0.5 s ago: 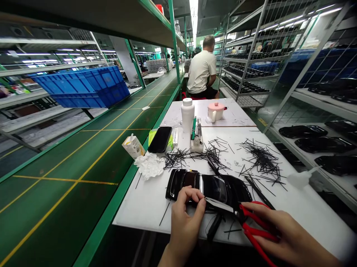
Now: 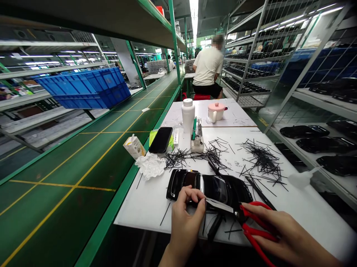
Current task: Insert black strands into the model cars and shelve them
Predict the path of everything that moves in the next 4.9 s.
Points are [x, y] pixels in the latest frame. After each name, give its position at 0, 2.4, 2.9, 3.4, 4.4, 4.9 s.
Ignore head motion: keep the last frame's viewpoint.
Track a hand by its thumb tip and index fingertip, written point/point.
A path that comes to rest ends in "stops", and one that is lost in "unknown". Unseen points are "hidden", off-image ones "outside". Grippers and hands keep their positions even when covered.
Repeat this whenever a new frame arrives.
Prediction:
red-handled scissors: [243, 216] [283, 199] stops
translucent glue bottle: [301, 179] [301, 179] [301, 179] [307, 174] [228, 215] [224, 215]
thin black strand: [205, 199] hidden hidden hidden [196, 217] [196, 217]
left hand: [201, 198]/[195, 204] [188, 199]/[188, 208] unknown
right hand: [256, 232]/[243, 207] [256, 194]/[254, 191] [269, 183]/[269, 180] [289, 168]/[296, 166] [219, 209]/[216, 212] [215, 209]/[214, 212]

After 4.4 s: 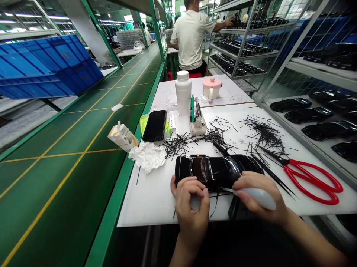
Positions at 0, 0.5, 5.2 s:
translucent glue bottle: [258, 198] [253, 199] [310, 152]
black tweezers: [273, 175] [273, 175] [310, 161]
thin black strand: [214, 204] [214, 204] [231, 192]
left hand: [201, 190]/[203, 200] [200, 190]/[202, 200] [221, 190]/[225, 196]
right hand: [238, 191]/[236, 195] [234, 192]/[233, 196] [291, 172]/[290, 165]

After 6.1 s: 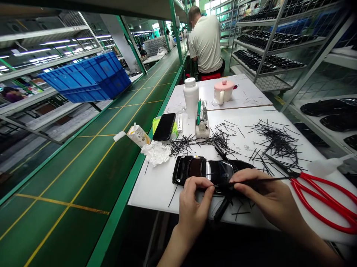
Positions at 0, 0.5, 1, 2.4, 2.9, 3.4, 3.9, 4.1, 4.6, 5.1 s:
black tweezers: [258, 180] [257, 181] [259, 194] [251, 196] [239, 192] [243, 192] [247, 196] [244, 197] [237, 190] [292, 151]
left hand: [209, 187]/[209, 188] [210, 188]/[210, 190] [205, 187]/[203, 178] [206, 185]/[201, 173] stops
right hand: [235, 185]/[236, 185] [235, 185]/[234, 184] [237, 199]/[234, 199] [230, 194]/[227, 196] [223, 191]/[221, 195] [224, 192]/[223, 195] [226, 194]/[224, 196] [224, 194]/[222, 197] [221, 188]/[221, 193] [264, 167]/[273, 173]

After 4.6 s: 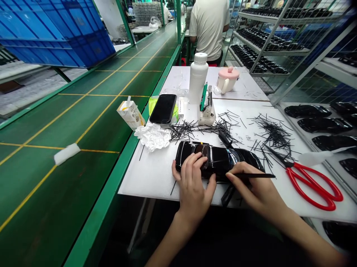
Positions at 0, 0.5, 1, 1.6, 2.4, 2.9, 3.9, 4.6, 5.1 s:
black model car: [219, 163] [219, 163] [219, 163] [219, 163] [219, 163] [219, 163] [219, 163] [215, 164] [210, 164]
black tweezers: [250, 176] [301, 140] [262, 161] stops
thin metal pick: hidden hidden hidden [220, 92] [245, 172] [235, 175] [217, 95] hidden hidden
left hand: [210, 173]/[207, 161] [210, 173]/[207, 161] [205, 172]/[204, 160] [209, 172]/[206, 160] [209, 173]/[207, 160] [208, 174]/[207, 160] [208, 191]/[199, 170] unknown
right hand: [232, 174]/[232, 179] [269, 155]/[276, 161] [214, 108]/[213, 108] [221, 84]/[230, 87] [259, 168]/[261, 177] [244, 177]/[246, 182] [219, 94]/[219, 100] [223, 159]/[218, 159] [248, 155]/[238, 146]

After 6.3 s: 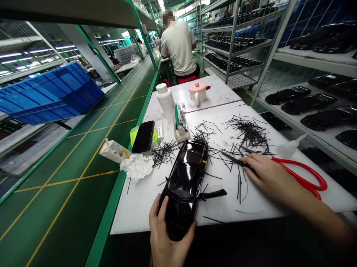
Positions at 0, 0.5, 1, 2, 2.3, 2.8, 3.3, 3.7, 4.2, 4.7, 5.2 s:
black tweezers: [237, 161] [245, 161] [228, 165] [224, 166] [230, 166] [247, 157] [233, 163] [222, 165] stops
thin black strand: hidden hidden hidden hidden hidden hidden hidden hidden [217, 146] [205, 180] [205, 185]
left hand: [185, 216]/[167, 197] [189, 212]/[157, 196] [189, 212]/[159, 197] [184, 220]/[168, 195] [188, 186]/[196, 173] [194, 176]/[201, 173] [199, 184]/[196, 170] [195, 187]/[191, 171] [195, 187]/[191, 171] [200, 190]/[200, 180] [202, 191]/[202, 183]
right hand: [245, 165]/[240, 160] [220, 165]/[220, 162] [211, 174]/[210, 172] [210, 171]/[212, 174] [213, 170]/[215, 173] [224, 162]/[223, 166] [240, 162]/[242, 166] [218, 144]/[219, 146] [215, 148]/[220, 150] [209, 193]/[214, 192] [206, 191]/[211, 192]

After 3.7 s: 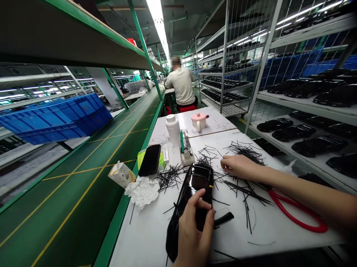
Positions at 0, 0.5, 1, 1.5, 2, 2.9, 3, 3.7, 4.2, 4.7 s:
black model car: [191, 207] [191, 207] [191, 207] [191, 207] [191, 207] [191, 207] [191, 207] [194, 207] [198, 211] [198, 215]
thin black strand: hidden [222, 170] [217, 202] [218, 207] [217, 207] [218, 213] [218, 213] [220, 205] [221, 205] [218, 198]
left hand: [207, 211]/[203, 192] [207, 211]/[203, 193] [213, 213]/[212, 202] [214, 215]/[214, 205] [214, 214]/[214, 205] [218, 220]/[217, 213] [217, 220]/[217, 216] [203, 207]/[208, 201] [207, 205]/[214, 195] [206, 199]/[209, 196]
right hand: [223, 168]/[225, 170] [221, 171]/[226, 173] [222, 215]/[227, 215] [220, 213]/[224, 215] [217, 214]/[222, 216] [225, 218]/[227, 224] [225, 219]/[226, 225] [230, 219]/[235, 227] [229, 214]/[237, 219] [220, 198]/[214, 198]

